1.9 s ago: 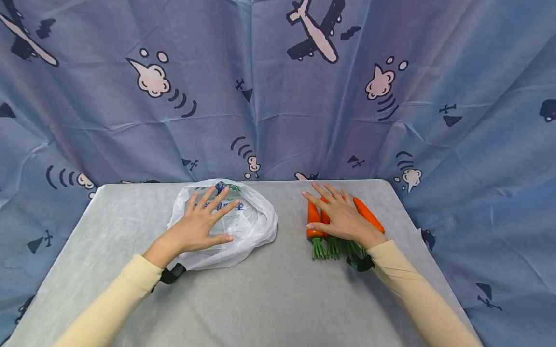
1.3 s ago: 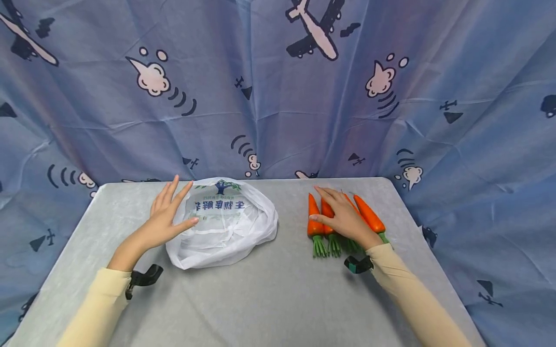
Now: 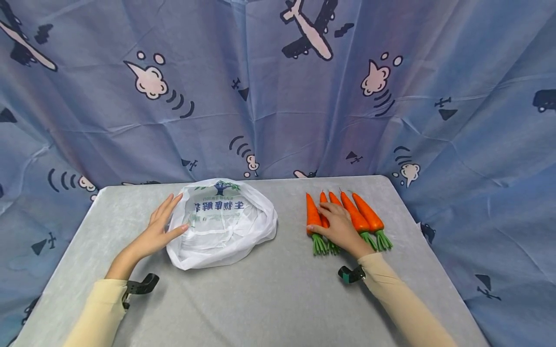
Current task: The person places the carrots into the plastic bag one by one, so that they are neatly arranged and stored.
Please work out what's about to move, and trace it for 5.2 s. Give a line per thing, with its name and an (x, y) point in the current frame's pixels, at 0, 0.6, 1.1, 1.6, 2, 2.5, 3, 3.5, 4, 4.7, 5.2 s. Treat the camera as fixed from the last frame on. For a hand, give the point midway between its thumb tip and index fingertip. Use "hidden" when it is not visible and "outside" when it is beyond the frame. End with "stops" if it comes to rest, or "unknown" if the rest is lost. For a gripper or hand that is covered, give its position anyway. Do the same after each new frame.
orange carrot with green top: (313, 219) (311, 219) (310, 219) (309, 214) (300, 214) (299, 214) (299, 210) (298, 202) (293, 202) (275, 205) (259, 211)
right hand: (321, 216) (317, 216) (316, 215) (317, 210) (314, 212) (309, 213) (308, 210) (307, 202) (301, 201) (283, 205) (267, 211)

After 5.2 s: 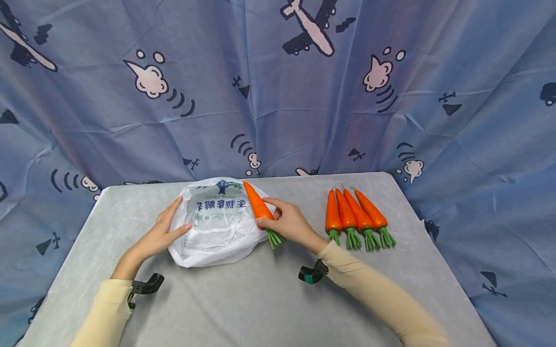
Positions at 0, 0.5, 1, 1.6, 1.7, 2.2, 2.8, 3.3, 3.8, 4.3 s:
orange carrot with green top: (261, 209) (247, 212) (233, 209) (216, 211) (213, 210) (204, 210) (197, 216) (194, 222) stops
right hand: (269, 210) (255, 212) (241, 209) (224, 208) (221, 207) (211, 208) (205, 217) (202, 227) stops

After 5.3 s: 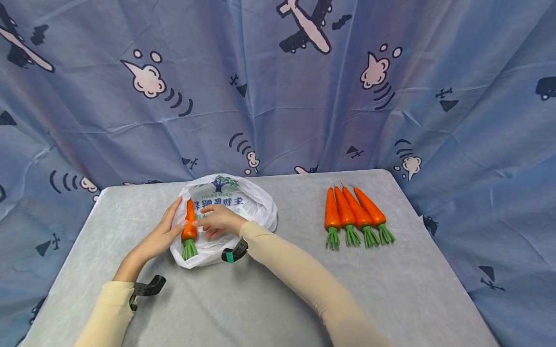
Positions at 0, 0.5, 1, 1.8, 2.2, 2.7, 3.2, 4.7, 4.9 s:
orange carrot with green top: (332, 214) (332, 214) (332, 214) (332, 214) (331, 213) (328, 213) (324, 212) (313, 211) (313, 212)
right hand: (208, 218) (232, 203) (279, 195) (342, 199) (344, 205) (341, 208) (337, 207) (319, 209) (320, 208)

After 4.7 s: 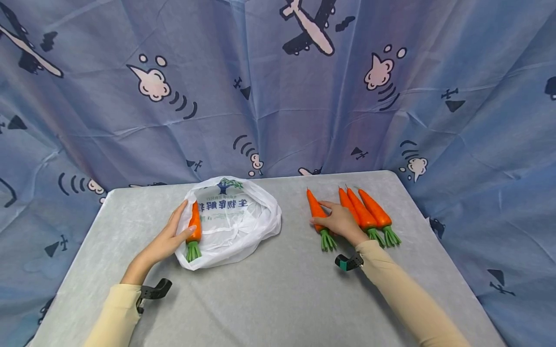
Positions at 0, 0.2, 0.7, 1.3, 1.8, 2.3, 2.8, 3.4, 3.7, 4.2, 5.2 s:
orange carrot with green top: (317, 213) (317, 213) (317, 213) (314, 210) (310, 210) (303, 207) (292, 205) (279, 202) (271, 201) (259, 203) (239, 211)
right hand: (324, 211) (324, 210) (324, 210) (321, 206) (316, 205) (310, 203) (299, 200) (285, 198) (277, 196) (264, 198) (244, 206)

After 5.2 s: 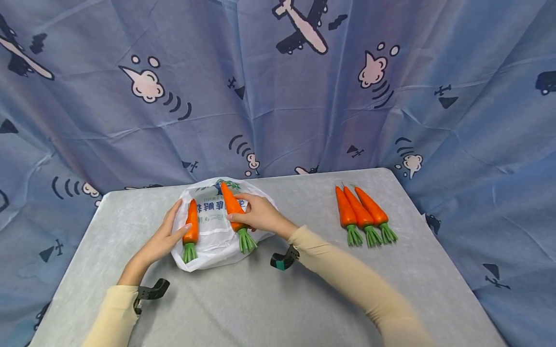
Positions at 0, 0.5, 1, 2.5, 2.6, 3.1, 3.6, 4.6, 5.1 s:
orange carrot with green top: (235, 211) (225, 217) (220, 218) (209, 211) (210, 211) (208, 214) (206, 218) stops
right hand: (241, 206) (232, 212) (228, 213) (218, 208) (217, 208) (216, 211) (214, 218) (215, 219) (219, 215)

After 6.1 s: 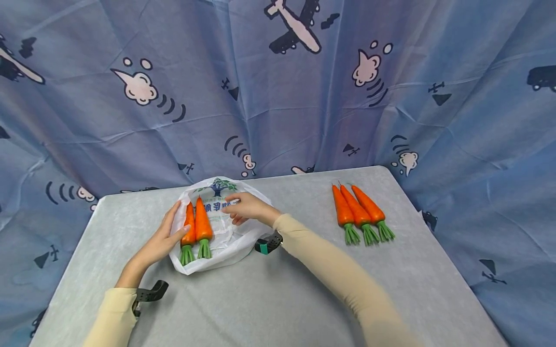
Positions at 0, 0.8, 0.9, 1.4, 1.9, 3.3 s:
right hand: (233, 205) (271, 193) (275, 193) (297, 190) (327, 191) (354, 207)

